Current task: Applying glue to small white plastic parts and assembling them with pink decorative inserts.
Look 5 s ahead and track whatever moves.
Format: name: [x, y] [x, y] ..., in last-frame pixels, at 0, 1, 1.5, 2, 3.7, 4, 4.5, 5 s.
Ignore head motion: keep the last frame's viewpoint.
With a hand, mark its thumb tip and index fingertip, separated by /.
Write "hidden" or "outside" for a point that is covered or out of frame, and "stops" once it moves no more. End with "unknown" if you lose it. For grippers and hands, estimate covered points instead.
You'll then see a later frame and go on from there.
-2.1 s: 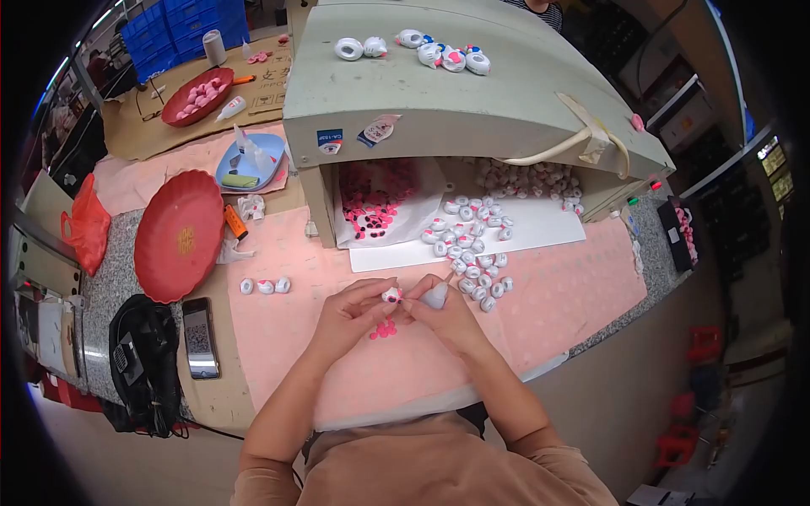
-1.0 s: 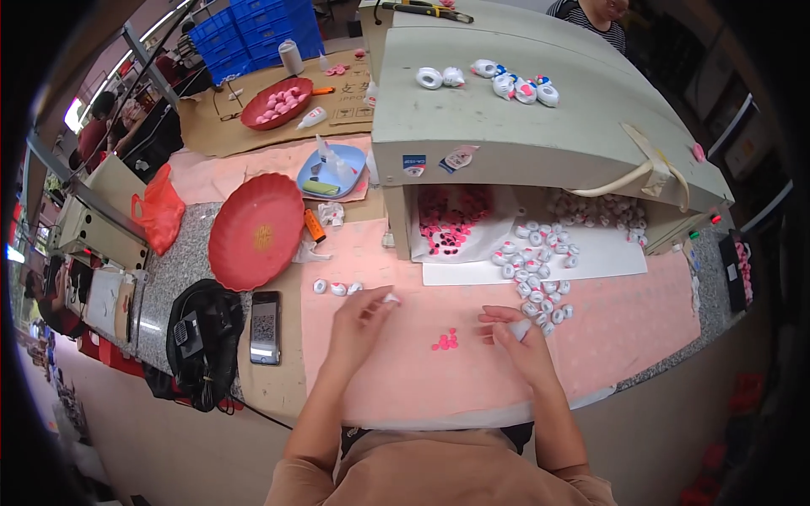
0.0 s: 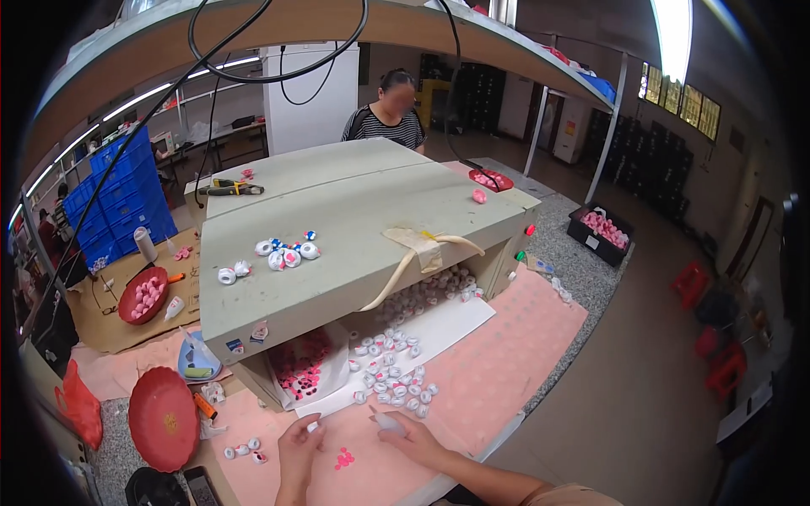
small translucent glue bottle: [389, 424] [370, 443] [367, 442] [368, 442] [363, 459] [371, 431] [364, 434] [360, 436]
white plastic cat-head part: [313, 426] [323, 446] [323, 445] [323, 446] [292, 436] [324, 444] [333, 450] [333, 445]
left hand: [324, 434]/[317, 421] [329, 454]/[320, 441] [329, 454]/[320, 440] [329, 456]/[321, 440] [294, 441]/[285, 424] [328, 454]/[319, 434] [335, 459]/[330, 439] [329, 453]/[327, 438]
right hand: [381, 433]/[378, 417] [361, 449]/[367, 436] [358, 449]/[363, 436] [358, 448]/[366, 438] [367, 461]/[350, 454] [353, 443]/[354, 439] [346, 449]/[346, 436] [340, 450]/[341, 424]

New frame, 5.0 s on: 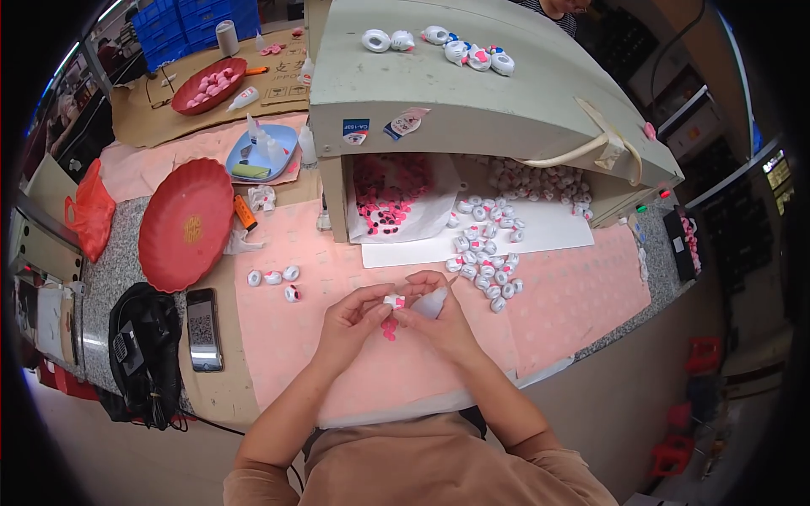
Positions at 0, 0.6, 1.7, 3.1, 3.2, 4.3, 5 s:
white plastic cat-head part: [395, 302] [362, 291] hidden [264, 285] stops
left hand: [384, 310]/[390, 290] [354, 298]/[356, 281] [363, 302]/[362, 280] [370, 303]/[369, 281] unknown
right hand: [400, 311]/[414, 279] [410, 323]/[408, 283] [434, 311]/[443, 293] [418, 319]/[423, 298] stops

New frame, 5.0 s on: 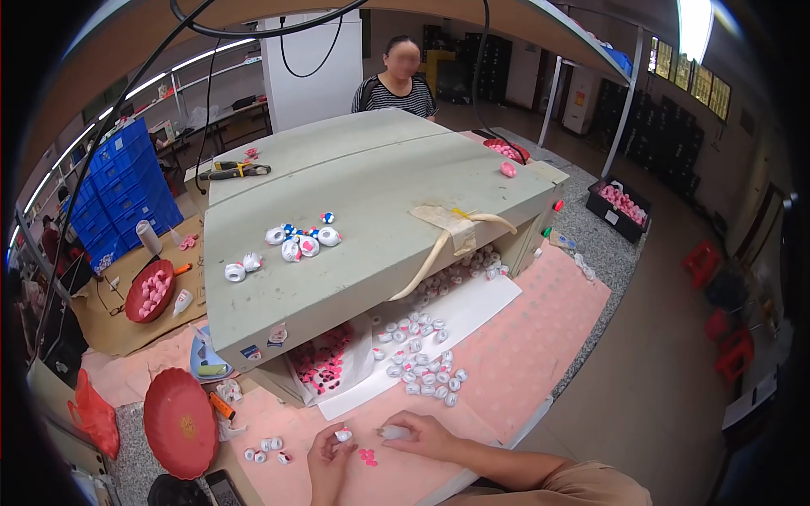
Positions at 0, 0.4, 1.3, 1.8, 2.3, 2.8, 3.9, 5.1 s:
small translucent glue bottle: [396, 433] [402, 430] [398, 432] [395, 434] [394, 435] [380, 443] [316, 346] [255, 435]
white plastic cat-head part: [343, 435] [350, 434] [348, 434] [345, 436] [344, 436] [391, 465] [371, 352] [296, 446]
left hand: [349, 441]/[341, 426] [356, 442]/[346, 424] [356, 444]/[346, 426] [352, 445]/[342, 427] [353, 444]/[343, 428] [393, 473]/[393, 452] [381, 376]/[330, 320] [312, 462]/[274, 429]
right hand: [389, 445]/[385, 427] [393, 443]/[392, 425] [391, 443]/[389, 425] [388, 446]/[385, 427] [387, 448]/[384, 428] [389, 458]/[378, 409] [579, 362]/[524, 263] unknown

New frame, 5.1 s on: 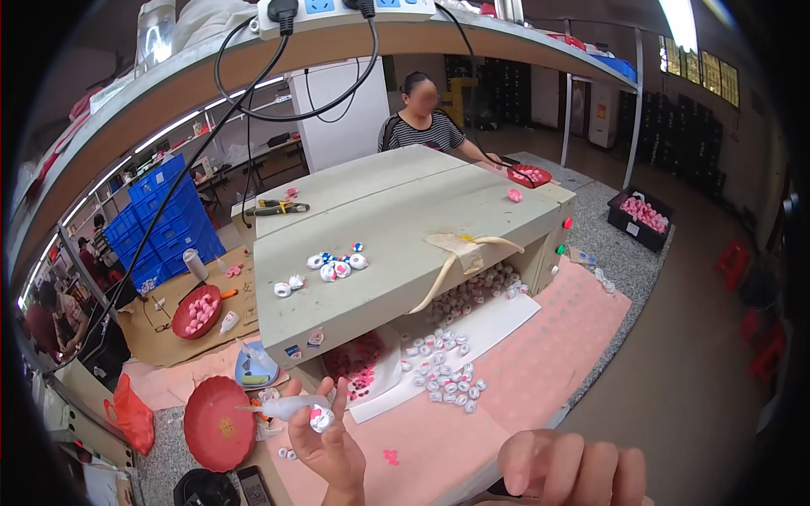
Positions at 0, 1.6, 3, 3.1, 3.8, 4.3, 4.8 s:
small translucent glue bottle: [290, 407] [311, 416] [438, 426] [439, 427] [439, 431] [444, 418] [435, 416]
white plastic cat-head part: [321, 419] [351, 431] [365, 438] [367, 439] [372, 443] [386, 424] [388, 417]
left hand: [333, 432]/[306, 404] [371, 444]/[340, 423] [371, 445]/[360, 431] [374, 446]/[363, 432] [379, 450]/[369, 437] [393, 428]/[385, 420] [395, 423]/[385, 413]
right hand: outside [615, 504]/[611, 488] [443, 421]/[437, 425] [445, 420]/[437, 425] [450, 418]/[442, 428] [461, 405]/[447, 420] [449, 406]/[439, 416]

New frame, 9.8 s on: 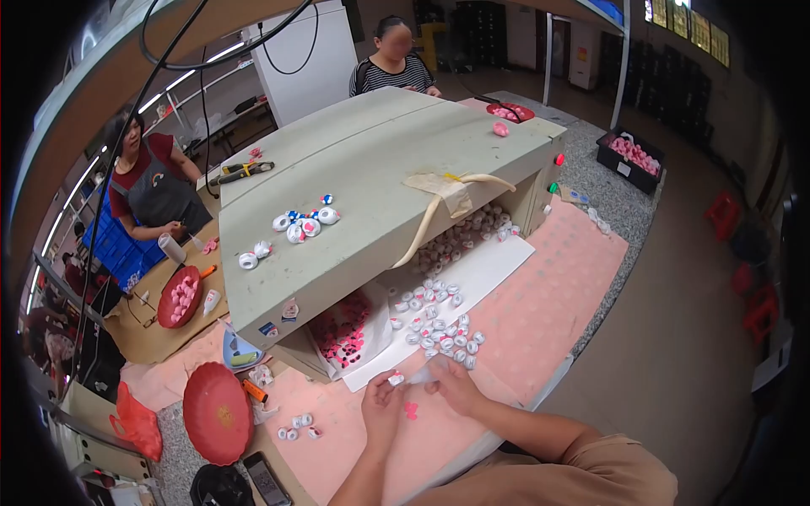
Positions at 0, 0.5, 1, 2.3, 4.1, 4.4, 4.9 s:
small translucent glue bottle: [423, 376] [434, 376] [444, 379] [443, 384] [443, 386] [445, 392] [448, 377]
white plastic cat-head part: [396, 378] [409, 390] [394, 388] [398, 392] [396, 393] [369, 387] [382, 388]
left hand: [402, 388]/[394, 374] [414, 397]/[405, 382] [400, 398]/[389, 384] [404, 400]/[393, 386] [400, 401]/[391, 386] [373, 394]/[364, 379] [385, 398]/[373, 379]
right hand: [432, 363]/[428, 374] [442, 366]/[439, 370] [439, 380]/[442, 375] [435, 388]/[439, 379] [435, 385]/[441, 381] [430, 400]/[432, 392] [427, 393]/[427, 389]

